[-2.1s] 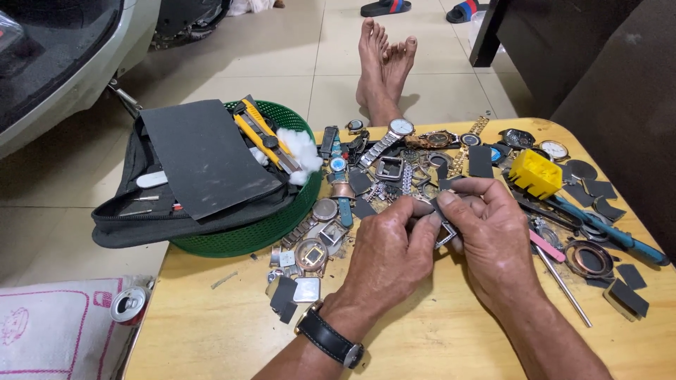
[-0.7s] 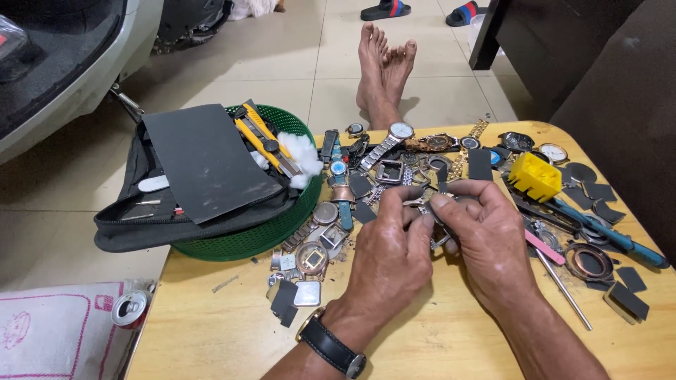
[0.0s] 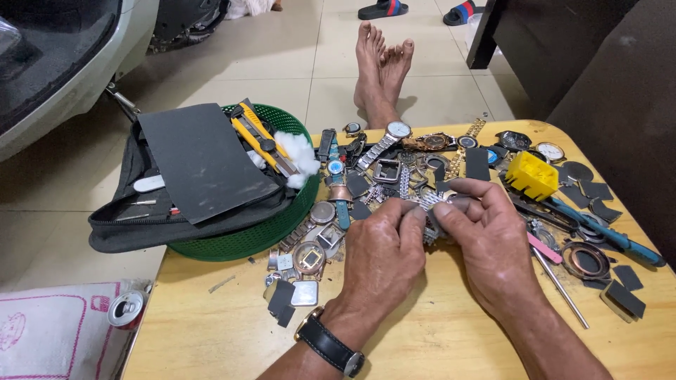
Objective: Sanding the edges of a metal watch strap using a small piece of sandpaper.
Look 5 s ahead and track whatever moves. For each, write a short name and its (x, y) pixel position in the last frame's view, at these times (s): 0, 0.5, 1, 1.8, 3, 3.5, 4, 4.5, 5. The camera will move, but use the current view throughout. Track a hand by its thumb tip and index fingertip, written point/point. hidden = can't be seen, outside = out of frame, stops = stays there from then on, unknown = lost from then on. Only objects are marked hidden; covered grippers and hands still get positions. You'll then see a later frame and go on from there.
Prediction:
silver link watch strap with square case: (432, 211) (424, 213) (420, 222) (425, 219) (422, 211) (428, 227) (431, 219) (424, 213) (423, 209)
small dark sandpaper scrap: (428, 214) (426, 225) (428, 227) (439, 212) (428, 220) (434, 214) (443, 208) (438, 198) (433, 206)
left hand: (417, 215)/(422, 221) (409, 211)/(409, 208) (402, 208)/(414, 211) (405, 205)/(413, 209) (415, 209)/(412, 205) (418, 201)/(431, 214) (421, 212)/(422, 205) (416, 212)/(415, 202) (416, 210)/(410, 201)
right hand: (442, 214)/(451, 183) (435, 218)/(443, 184) (433, 211)/(443, 187) (441, 197)/(446, 183) (440, 212)/(442, 190) (446, 218)/(433, 201) (449, 205)/(447, 185) (447, 204)/(446, 193) (442, 210)/(444, 193)

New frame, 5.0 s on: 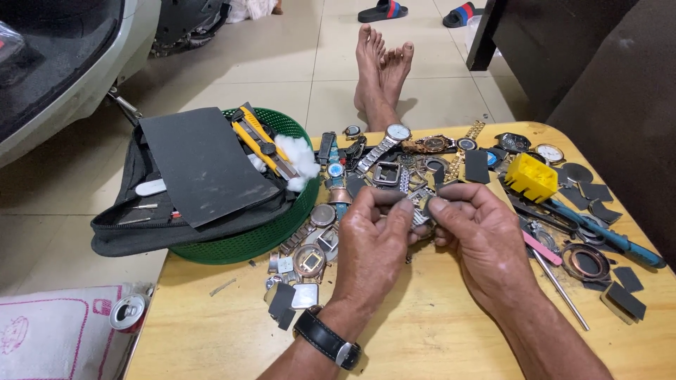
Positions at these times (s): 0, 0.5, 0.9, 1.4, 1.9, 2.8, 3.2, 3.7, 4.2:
left hand: (413, 211)/(408, 202) (415, 211)/(414, 187) (413, 213)/(420, 203) (410, 207)/(417, 205) (415, 212)/(420, 212) (407, 204)/(413, 205) stops
right hand: (439, 210)/(442, 194) (443, 197)/(451, 184) (438, 200)/(443, 181) (436, 195)/(435, 183) (445, 191)/(453, 183) (435, 189)/(444, 177) (422, 193)/(428, 186) stops

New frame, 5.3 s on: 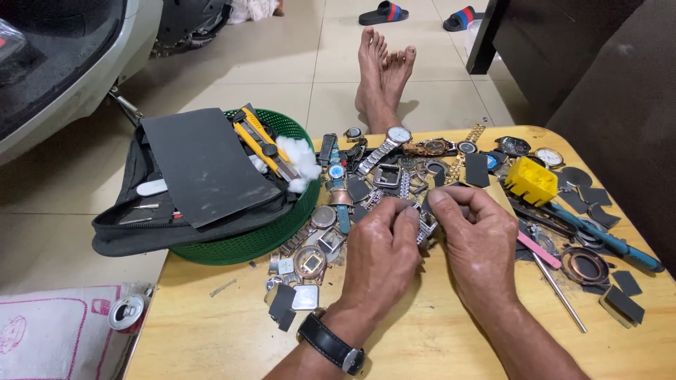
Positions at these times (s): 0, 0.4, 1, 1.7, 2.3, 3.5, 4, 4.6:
silver link watch strap with square case: (424, 222) (415, 209) (395, 198) (406, 198) (422, 221) (425, 226) (389, 195) (383, 194)
small dark sandpaper scrap: (430, 201) (440, 199) (449, 210) (449, 210) hidden hidden hidden hidden
small dark sandpaper piece: hidden hidden hidden (460, 174) (426, 202) (428, 210) (446, 207) (455, 220)
rectangular dark sanding block: (476, 170) (476, 170) (476, 170) (465, 159) (467, 165) stops
left hand: (412, 216)/(419, 213) (401, 208)/(409, 209) (386, 197)/(392, 200) (394, 198)/(399, 203) (411, 212)/(415, 213) (408, 210)/(417, 213) (372, 183)/(382, 187) (372, 183)/(374, 172)
right hand: (433, 201)/(434, 193) (448, 199)/(448, 202) (477, 196)/(483, 189) (478, 171)/(489, 175) (439, 205)/(453, 188) (444, 200)/(445, 200) (462, 195)/(463, 195) (467, 215)/(477, 211)

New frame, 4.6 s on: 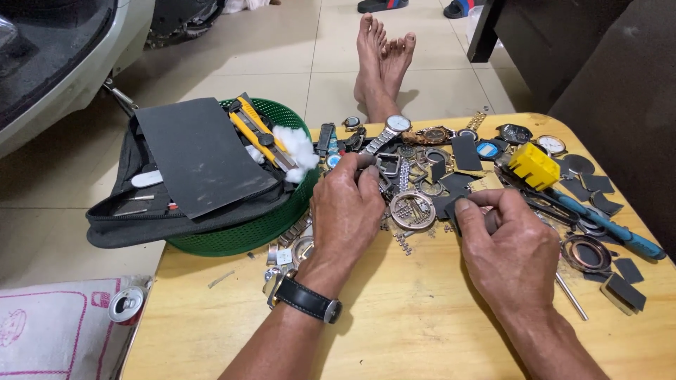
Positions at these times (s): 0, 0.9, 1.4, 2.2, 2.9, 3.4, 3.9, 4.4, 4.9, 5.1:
silver link watch strap with square case: (382, 185) hidden hidden (376, 193) (376, 194) (377, 190) (377, 198) stops
round silver watch case: (320, 210) (320, 210) (320, 210) (320, 210) (320, 210) (320, 210) (321, 217) (327, 218) (332, 223) (334, 223)
empty square steel watch case: (388, 165) (392, 162) (419, 178) stops
left hand: (370, 174)/(373, 163) (402, 173)/(377, 153) (418, 193)/(406, 152) (413, 261)/(376, 211) (418, 268)/(398, 218) (421, 242)/(396, 203) (394, 275)/(362, 235) (306, 245)/(313, 210) (322, 248)/(315, 217) (324, 245)/(323, 231)

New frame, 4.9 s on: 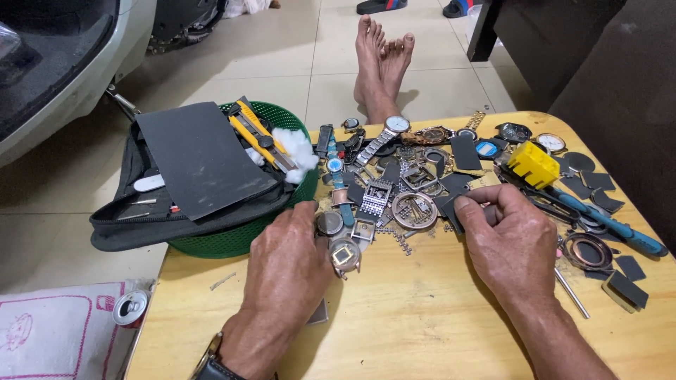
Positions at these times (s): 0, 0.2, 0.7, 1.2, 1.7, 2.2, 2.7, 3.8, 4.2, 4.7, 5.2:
small dark sandpaper piece: (452, 212) (452, 213) (441, 217) (434, 219) (443, 238) (448, 235) (453, 220) (444, 215) (435, 218) stops
round silver watch case: (330, 223) (332, 223) (339, 227) (342, 217) (365, 188) (390, 197) (378, 207) (437, 226) (428, 229) (427, 231) (423, 233)
left hand: (321, 249)/(314, 218) (323, 246)/(322, 232) (328, 236)/(326, 225) (337, 215)/(329, 193) (355, 181)/(368, 172) (381, 179)/(391, 179) (374, 177)/(381, 187) (431, 230)/(446, 230) (434, 240)/(445, 207) (427, 241)/(420, 205) (426, 234)/(415, 196)
right hand: (465, 205)/(473, 200) (465, 206)/(472, 202) (450, 212)/(456, 205) (444, 217)/(447, 206) (466, 216)/(468, 205) (440, 237)/(455, 231) (454, 224)/(471, 225) (452, 219)/(462, 208) (443, 213)/(450, 212) (441, 212)/(452, 179) (439, 209)/(452, 186)

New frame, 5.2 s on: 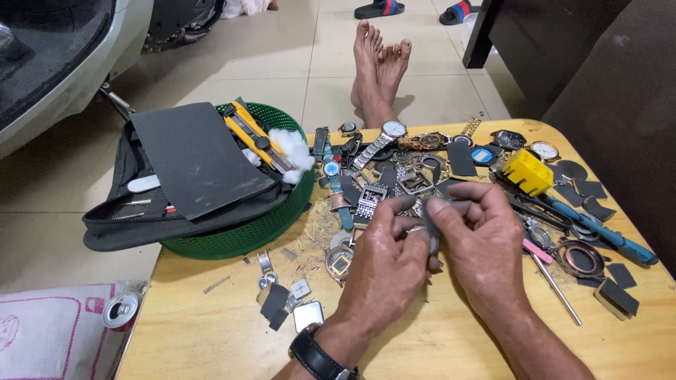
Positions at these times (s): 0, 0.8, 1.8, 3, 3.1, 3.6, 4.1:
left hand: (423, 237)/(413, 199) (417, 239)/(414, 200) (418, 238)/(408, 193) (421, 233)/(434, 232) (421, 232)/(434, 236) (419, 228)/(430, 233) (417, 224)/(428, 220)
right hand: (436, 213)/(450, 190) (444, 204)/(453, 189) (427, 216)/(442, 186) (437, 210)/(442, 205) (434, 209)/(438, 204) (439, 208)/(447, 204) (435, 212)/(444, 195)

